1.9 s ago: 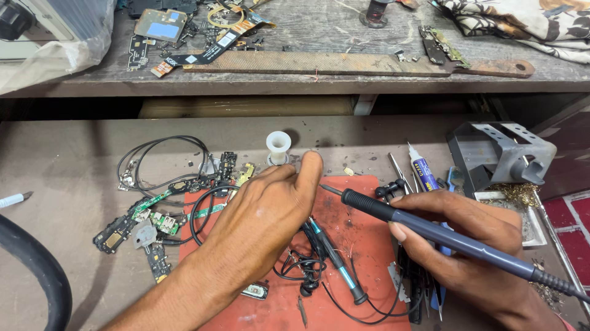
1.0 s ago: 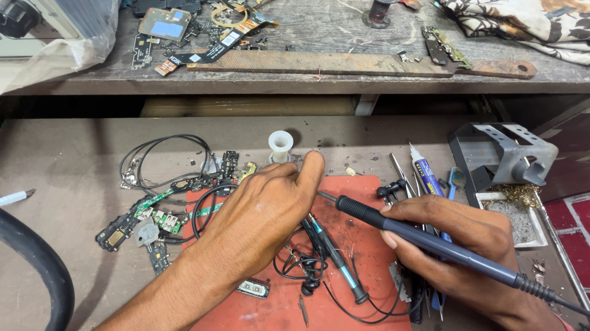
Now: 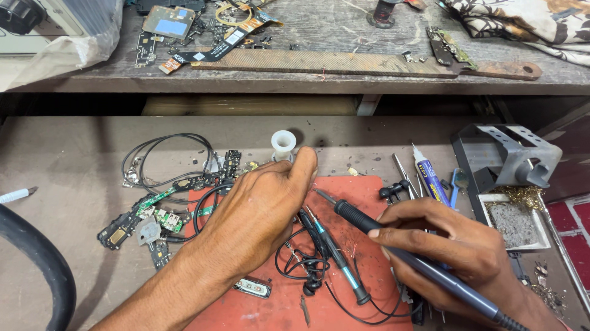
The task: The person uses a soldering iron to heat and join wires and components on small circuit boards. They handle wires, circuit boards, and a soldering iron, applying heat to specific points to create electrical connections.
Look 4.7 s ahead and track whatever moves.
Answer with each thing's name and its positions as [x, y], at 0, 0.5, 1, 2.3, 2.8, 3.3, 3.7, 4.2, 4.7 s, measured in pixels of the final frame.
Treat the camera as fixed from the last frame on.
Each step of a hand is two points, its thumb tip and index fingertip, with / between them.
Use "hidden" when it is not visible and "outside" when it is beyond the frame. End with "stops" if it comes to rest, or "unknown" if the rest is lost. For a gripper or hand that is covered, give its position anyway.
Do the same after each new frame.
blue-grey soldering iron: [420, 264] [419, 269] [421, 267] [455, 227] [414, 175] [384, 167] stops
black cable with exposed wire ends: [198, 208] [198, 208] [198, 210] [200, 204] [308, 177] [314, 184] [306, 197] [308, 206] [328, 198]
left hand: [288, 210]/[300, 171] [283, 201]/[296, 170] [284, 204]/[297, 173] [300, 187]/[278, 162] [302, 187]/[270, 164] [308, 196]/[281, 163] [322, 214]/[320, 188] [324, 215]/[318, 206] [325, 211]/[317, 206]
right hand: [395, 254]/[379, 232] [401, 261]/[375, 242] [402, 257]/[376, 237] [414, 224]/[399, 195] [364, 193]/[370, 171] [337, 184]/[348, 165] [337, 186]/[353, 165] stops

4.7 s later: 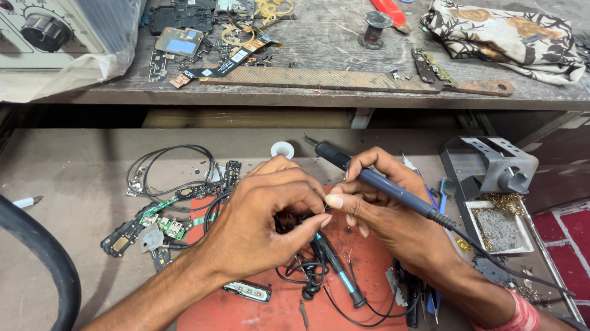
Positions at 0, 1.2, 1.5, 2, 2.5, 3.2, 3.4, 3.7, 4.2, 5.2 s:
blue-grey soldering iron: [378, 181] [389, 177] [389, 176] [384, 179] [380, 184] [384, 184] [380, 182] stops
left hand: [323, 220]/[316, 215] [319, 212]/[322, 215] [318, 211]/[319, 217] [313, 206]/[318, 212] [317, 214]/[321, 215] stops
right hand: [335, 198]/[349, 180] [351, 181]/[358, 172] [354, 183]/[359, 173] [347, 194]/[352, 176] [339, 205]/[348, 181] [348, 197]/[354, 178] [344, 206]/[351, 179] [340, 208]/[348, 183] [337, 206]/[346, 186] [341, 203]/[347, 184]

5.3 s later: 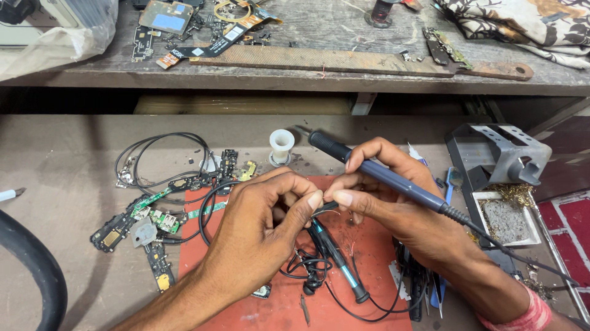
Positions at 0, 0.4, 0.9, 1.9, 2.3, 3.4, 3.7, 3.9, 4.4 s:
blue-grey soldering iron: [380, 173] [377, 172] [383, 170] [473, 182] [494, 183] [485, 192] [483, 187] [471, 175] [430, 155]
black cable with exposed wire ends: [327, 206] [329, 208] [328, 202] [309, 204] [310, 208] [292, 207] [281, 197] [283, 189] [290, 181]
left hand: [319, 198]/[316, 208] [321, 201]/[316, 210] [321, 206]/[322, 201] [306, 186]/[306, 189] [306, 188]/[308, 191] [286, 179]/[288, 181] [274, 172]/[276, 174] [277, 169]/[277, 166] [284, 162]/[284, 156]
right hand: [346, 197]/[351, 171] [342, 199]/[349, 172] [345, 196]/[351, 169] [459, 160]/[418, 158] [481, 169]/[446, 167] [461, 174]/[433, 182] [461, 169]/[437, 179] [445, 160]/[429, 174] [398, 142]/[387, 160]

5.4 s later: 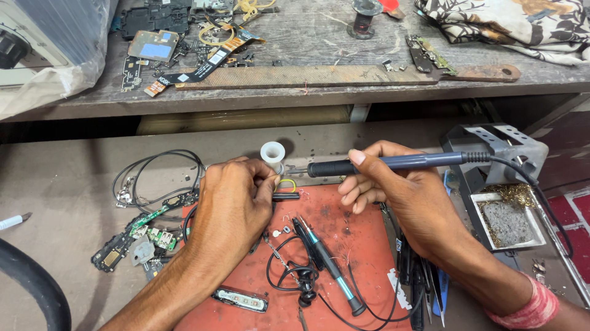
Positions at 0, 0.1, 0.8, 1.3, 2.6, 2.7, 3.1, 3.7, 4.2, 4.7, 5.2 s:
blue-grey soldering iron: [387, 163] [387, 162] [386, 164] [386, 165] [387, 166] [387, 167] [394, 167] [423, 164] [426, 165] stops
black cable with exposed wire ends: [284, 197] [284, 197] [285, 197] [285, 197] [285, 197] [284, 197] [283, 198] [291, 202] [295, 216] stops
left hand: [274, 178]/[269, 178] [272, 179]/[269, 179] [273, 180]/[269, 180] [272, 179]/[269, 179] [273, 179]/[270, 178] [272, 180]/[270, 180] [274, 180]/[269, 180] [281, 197]/[279, 189] [286, 203]/[284, 198] stops
right hand: [360, 155]/[355, 171] [359, 155]/[354, 172] [360, 157]/[354, 173] [358, 159]/[353, 175] [360, 160]/[353, 174] [360, 160]/[353, 175] [367, 159]/[360, 176] [411, 144]/[397, 174] [416, 146]/[403, 177] [415, 148]/[402, 181] [415, 150]/[402, 182]

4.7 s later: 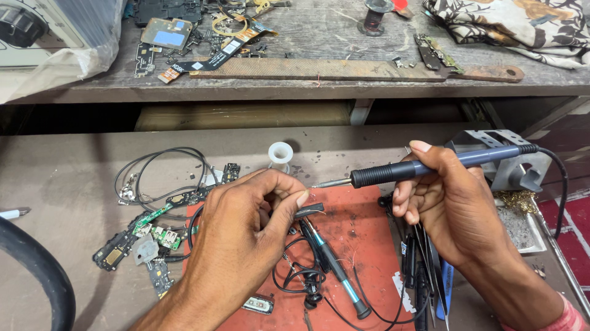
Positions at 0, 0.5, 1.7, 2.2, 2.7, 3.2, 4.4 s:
black cable with exposed wire ends: [308, 210] [307, 210] [309, 211] [304, 212] [309, 221] stops
left hand: [302, 196]/[300, 191] [301, 194]/[297, 192] [301, 196]/[298, 194] [299, 194]/[296, 196] [303, 197]/[305, 211] [300, 194]/[306, 205] [303, 195]/[307, 203]

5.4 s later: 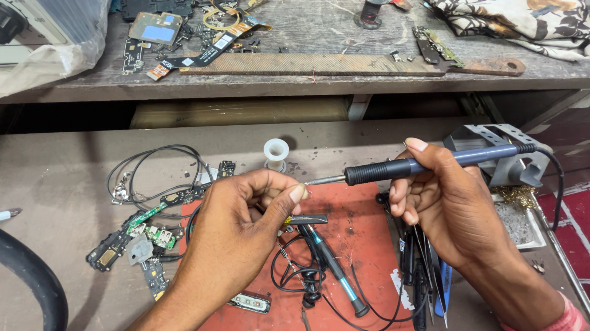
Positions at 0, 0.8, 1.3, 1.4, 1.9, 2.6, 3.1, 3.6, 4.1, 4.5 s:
black cable with exposed wire ends: [307, 219] [308, 220] [304, 209] [304, 209] [307, 203] [305, 189] stops
left hand: [300, 193]/[304, 201] [300, 196]/[302, 204] [298, 191]/[302, 199] [297, 193]/[301, 198] [301, 204]/[304, 196] [294, 192]/[268, 166] [294, 191]/[276, 166] [293, 193]/[269, 162] stops
right hand: [423, 142]/[405, 174] [423, 142]/[407, 175] [433, 141]/[409, 169] [434, 140]/[408, 167] [430, 142]/[405, 165] [427, 151]/[407, 167] [426, 152]/[408, 168] [422, 155]/[406, 170] [420, 156]/[405, 171] [417, 157]/[403, 172]

